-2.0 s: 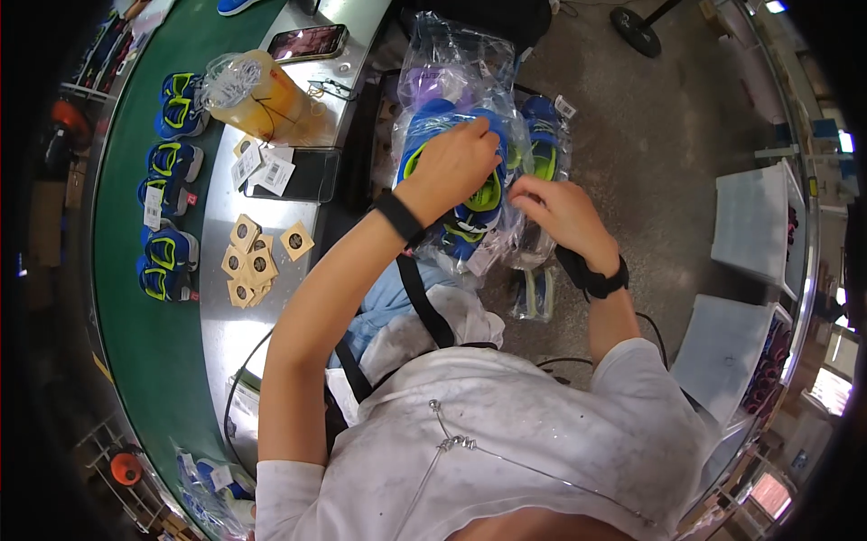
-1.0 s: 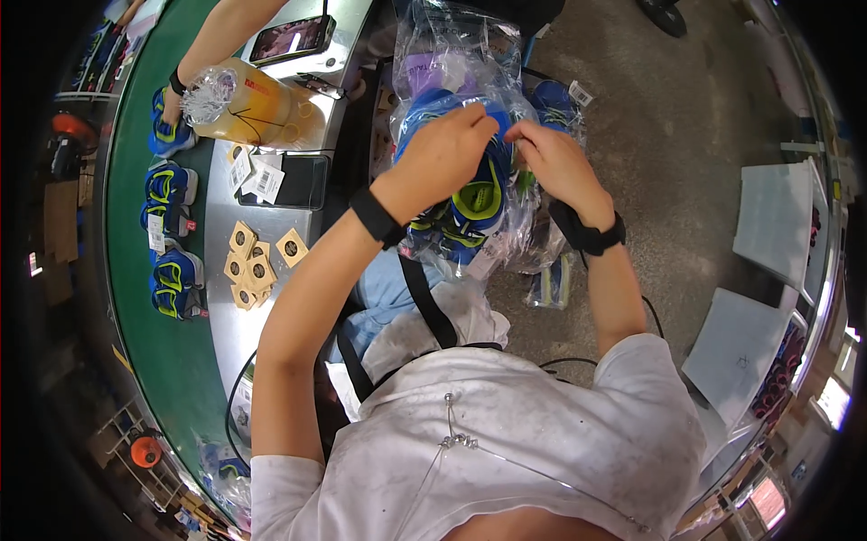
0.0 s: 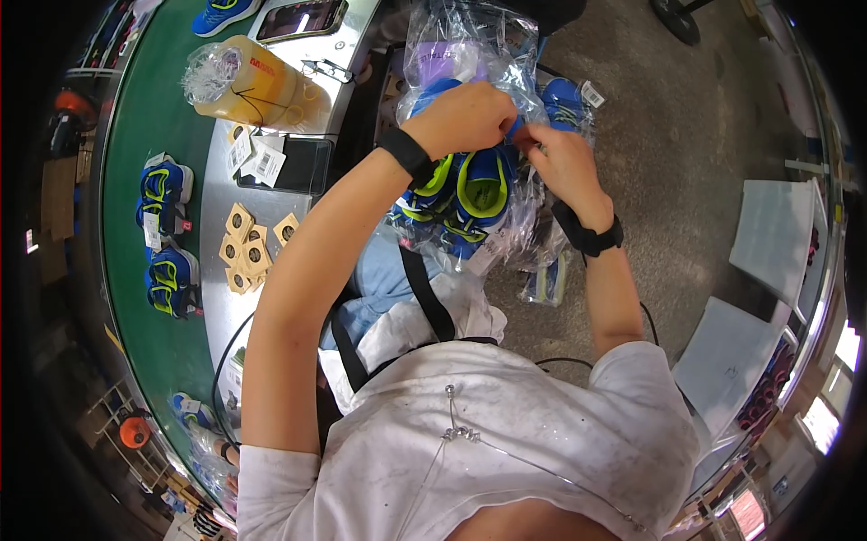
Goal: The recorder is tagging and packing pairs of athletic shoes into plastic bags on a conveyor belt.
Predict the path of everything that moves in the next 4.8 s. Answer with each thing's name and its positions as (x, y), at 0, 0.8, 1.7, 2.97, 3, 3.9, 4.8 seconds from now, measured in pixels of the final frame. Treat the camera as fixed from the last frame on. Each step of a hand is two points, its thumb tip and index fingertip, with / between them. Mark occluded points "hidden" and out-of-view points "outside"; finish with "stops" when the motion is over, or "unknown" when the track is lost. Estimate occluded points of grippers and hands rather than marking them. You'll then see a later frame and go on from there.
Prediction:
pair of blue sneakers: (463, 162) (458, 169) (458, 169) (459, 174) (458, 170) (467, 214) (139, 380)
clear plastic bag: (474, 57) (474, 57) (474, 57) (455, 82) (449, 79) (435, 217) (138, 364)
bundle of hang tags: hidden (516, 161) (501, 179) hidden hidden hidden hidden
left hand: (499, 130)/(501, 127) (486, 152)/(490, 135) (486, 161)/(493, 127) (447, 157)/(443, 145) (441, 155)/(438, 149) (375, 476)/(394, 471) (154, 412)/(152, 411)
right hand: (527, 144)/(521, 138) (538, 157)/(530, 144) (502, 156)/(516, 139) (413, 238)/(433, 203) (417, 237)/(438, 203) (438, 307)/(456, 271) (163, 376)/(161, 372)

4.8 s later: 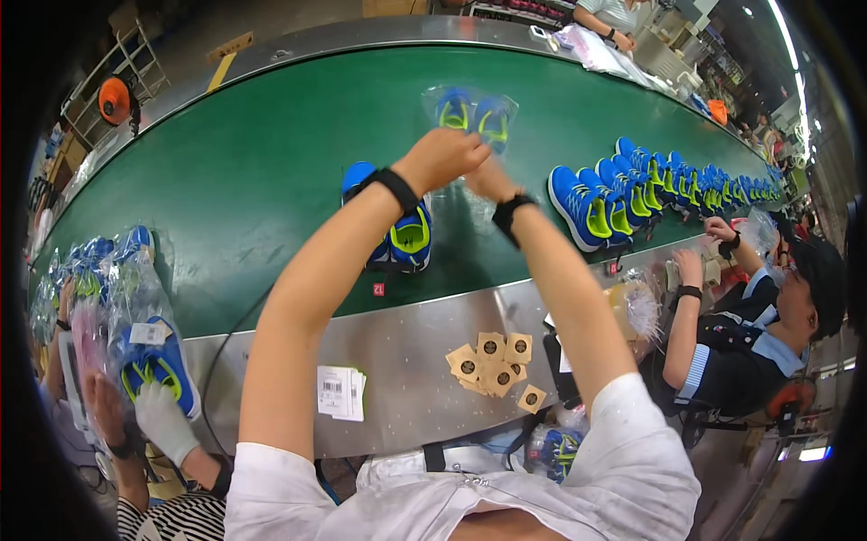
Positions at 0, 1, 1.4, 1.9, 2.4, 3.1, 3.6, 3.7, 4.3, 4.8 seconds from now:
pair of blue sneakers: (473, 119) hidden hidden (407, 135) stops
clear plastic bag: (470, 115) (417, 201) stops
white barcode tag: (336, 391) (336, 391) (336, 391) (336, 391) (336, 391) (336, 391) (339, 391) (346, 390) (517, 378) (538, 340)
brown square tag: hidden hidden hidden hidden hidden (510, 345) (511, 354) (519, 355) (543, 359) (574, 327)
left hand: (470, 156)/(476, 153) (515, 219)/(506, 213) (506, 484)/(507, 481) (509, 457)/(507, 455) (539, 470)/(540, 469) (328, 390)/(314, 393) (327, 392)/(324, 401) (333, 385)/(330, 393) (527, 370)/(524, 366) (548, 331)/(541, 320)
right hand: (462, 165)/(456, 157) (547, 266)/(542, 264) (548, 467)/(545, 461) (557, 467)/(556, 458) (574, 476)/(573, 469) (518, 350)/(522, 333) (521, 352)/(529, 347) (530, 349)/(534, 348) (553, 362)/(549, 357) (568, 336)/(572, 303)

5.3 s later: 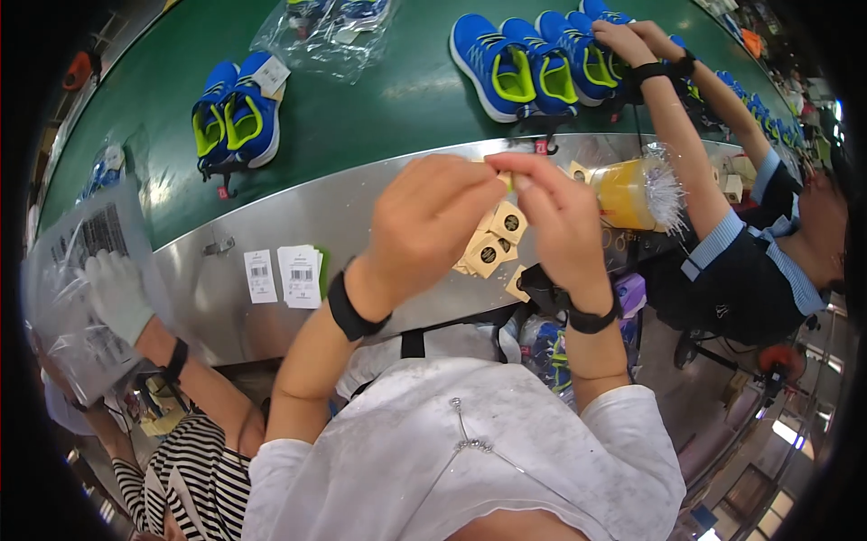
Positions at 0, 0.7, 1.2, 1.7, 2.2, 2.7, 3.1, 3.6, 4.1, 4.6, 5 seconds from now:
white barcode tag: (503, 144) (580, 61) (489, 32) (474, 27) (459, 23) (443, 20) (434, 22) (424, 26) (414, 30) stops
pair of blue sneakers: (512, 68) (504, 58) (435, 57) (444, 65) (421, 62) (356, 58) stops
white barcode tag: (260, 276) (260, 276) hidden hidden hidden hidden hidden hidden (309, 258) (247, 218) (425, 246)
brown square tag: hidden hidden hidden hidden hidden hidden hidden hidden (519, 223) (519, 223) (545, 208)
left hand: (484, 197)/(492, 176) (550, 101)/(535, 89) (466, 15)/(465, 15) (464, 24)/(462, 23) (445, 21)/(451, 16) outside (418, 5)/outside (406, 12)/(404, 1) (282, 258)/(259, 261) (256, 202)/(257, 203) (461, 221)/(461, 201)
right hand: (520, 179)/(512, 143) (596, 21)/(590, 22) (491, 23)/(486, 20) (474, 25)/(471, 22) (448, 18)/(452, 14) outside outside (414, 11)/(415, 5) (449, 49)/(444, 49) (532, 217)/(535, 200) (550, 212)/(555, 204)

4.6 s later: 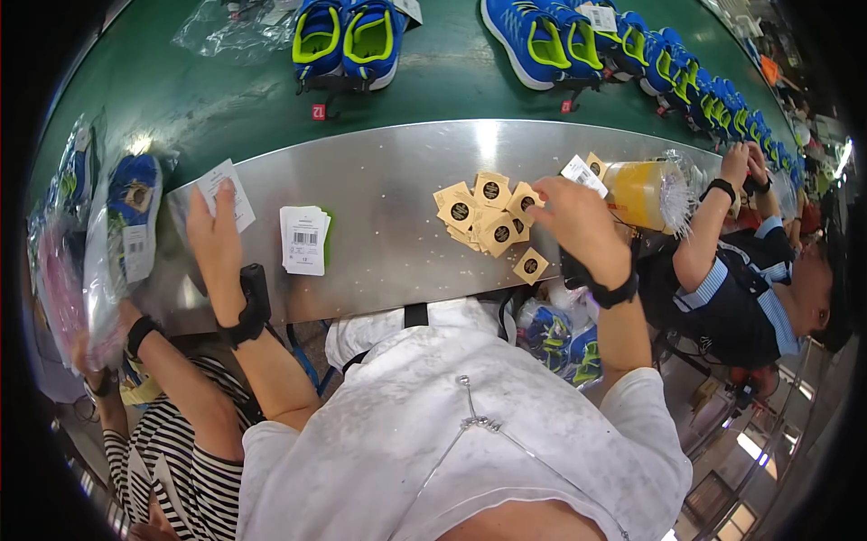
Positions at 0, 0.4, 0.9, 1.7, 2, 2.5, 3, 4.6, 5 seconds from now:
white barcode tag: (224, 197) (480, 228) (654, 212) (681, 199) (690, 183) (694, 170) hidden (600, 22) (595, 25)
brown square tag: (526, 204) (551, 200) (691, 231) (722, 196) (733, 181) (733, 173) hidden hidden hidden
pair of blue sneakers: (620, 41) (620, 41) (620, 41) (620, 41) (620, 41) (620, 41) (620, 41) (540, 38) (530, 31)
left hand: (227, 184)/(229, 185) (465, 214)/(466, 190) (647, 201)/(652, 193) (691, 205)/(708, 200) (698, 179)/(689, 155) (703, 180)/(701, 163) (670, 124)/(671, 97) (594, 13)/(591, 14) outside/(589, 0)
right hand: (535, 208)/(539, 190) (554, 204)/(559, 195) (684, 225)/(686, 222) (764, 260)/(771, 250) (698, 187)/(721, 160) (706, 177)/(720, 153) (713, 125)/(715, 120) (609, 21)/(604, 20) outside

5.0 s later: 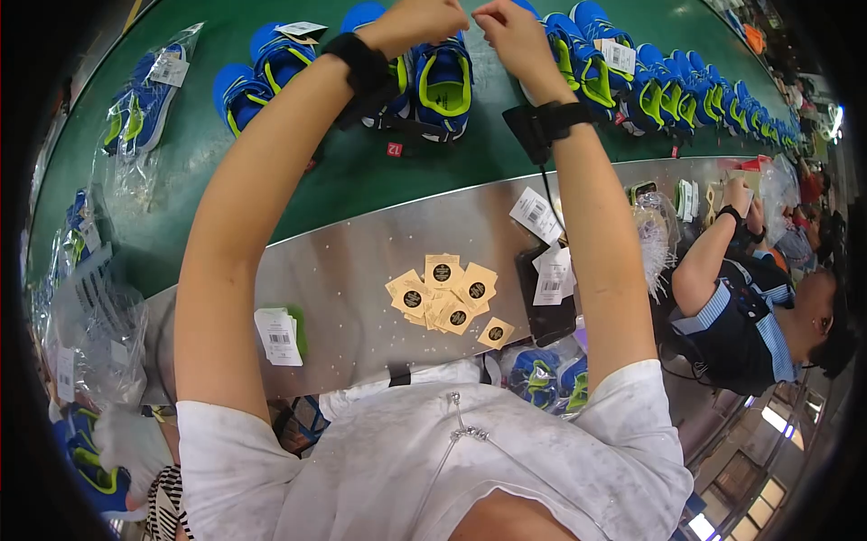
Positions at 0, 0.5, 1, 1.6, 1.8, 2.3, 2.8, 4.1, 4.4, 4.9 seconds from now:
white barcode tag: (464, 64) (449, 77) (434, 78) (414, 80) stops
pair of blue sneakers: (417, 78) (348, 109) stops
white barcode tag: (276, 337) (276, 337) (276, 337) (276, 337) (276, 337) (271, 347) hidden (620, 265) (623, 277) (621, 229)
brown square tag: hidden hidden hidden (454, 352) (454, 352) (454, 352) (511, 340) (686, 283) (688, 292) (692, 308)
left hand: (456, 27)/(451, 30) (442, 25)/(442, 14) (422, 36)/(420, 18) (226, 294)/(231, 296) (259, 354)/(245, 358) (252, 346)/(254, 349) (436, 374)/(432, 369) (663, 273)/(662, 264) (666, 279)/(658, 270) (654, 308)/(668, 309)
right hand: (480, 16)/(480, 14) (460, 19)/(457, 11) (430, 30)/(430, 23) (470, 184)/(460, 154) (465, 305)/(459, 286) (479, 313)/(498, 306) (511, 326)/(507, 310) (723, 311)/(731, 297) (672, 304)/(709, 273) (674, 297)/(670, 282)

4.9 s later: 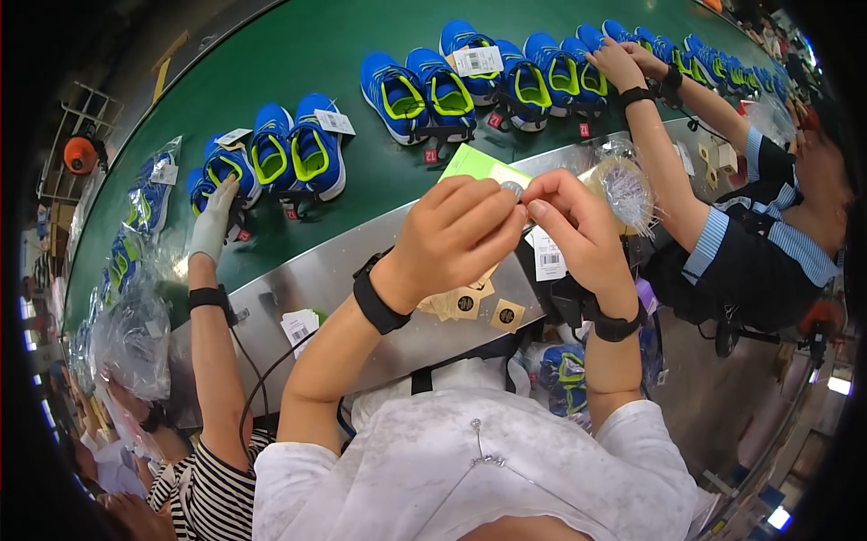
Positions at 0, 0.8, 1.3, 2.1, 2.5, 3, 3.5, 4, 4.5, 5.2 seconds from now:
white barcode tag: (481, 173) (516, 178) (545, 155) (488, 104) (460, 91) (444, 65) hidden hidden hidden (399, 124)
brown square tag: (511, 192) (529, 160) (545, 132) hidden hidden hidden hidden hidden hidden hidden
pair of blue sneakers: (417, 95) (393, 94) (323, 88) stops
pair of blue sneakers: (496, 74) (496, 74) (475, 67) (422, 101) (421, 114) (409, 121) stops
left hand: (506, 220)/(512, 213) (441, 131)/(426, 117) (494, 96)/(487, 56) (432, 55)/(429, 53) (435, 64)/(436, 63) (418, 51)/(420, 44) (412, 53)/(413, 45) (398, 64)/(397, 55) (262, 156)/(285, 133) (288, 306)/(289, 308)
right hand: (535, 207)/(521, 192) (547, 147)/(533, 123) (569, 124)/(566, 98) (479, 83)/(479, 82) (451, 66)/(447, 65) (438, 38)/(440, 40) (423, 45)/(426, 43) (404, 58)/(411, 54) (404, 84)/(409, 84) (479, 268)/(488, 248)

